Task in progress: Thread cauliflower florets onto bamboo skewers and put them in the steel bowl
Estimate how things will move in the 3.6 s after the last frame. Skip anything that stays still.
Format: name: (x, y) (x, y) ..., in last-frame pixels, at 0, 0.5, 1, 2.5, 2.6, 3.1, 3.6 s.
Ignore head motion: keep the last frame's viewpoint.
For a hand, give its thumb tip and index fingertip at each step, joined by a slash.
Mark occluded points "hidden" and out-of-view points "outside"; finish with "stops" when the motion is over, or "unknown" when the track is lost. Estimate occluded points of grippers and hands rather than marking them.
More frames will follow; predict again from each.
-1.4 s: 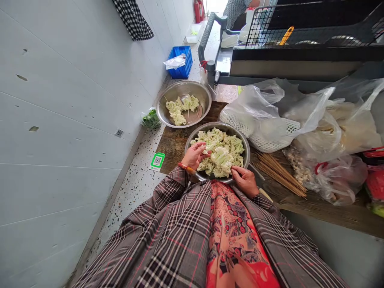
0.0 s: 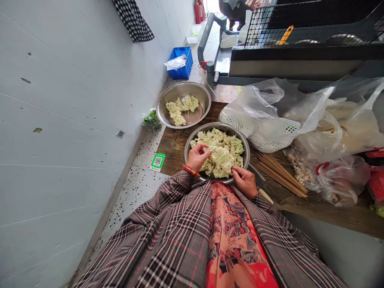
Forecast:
bamboo skewer with pale green vegetable pieces: (221, 158) (220, 159) (219, 159) (223, 157) (223, 157) (223, 158) (222, 147)
left hand: (213, 152)/(209, 149) (212, 154)/(209, 151) (211, 154)/(210, 153) (218, 147)/(216, 149) (219, 147)/(217, 149) (219, 149)/(218, 151) (205, 131)/(210, 133)
right hand: (233, 171)/(229, 169) (231, 171)/(227, 172) (229, 171)/(226, 172) (232, 169)/(228, 169) (232, 169)/(228, 168) (230, 169)/(227, 169) (231, 155)/(226, 158)

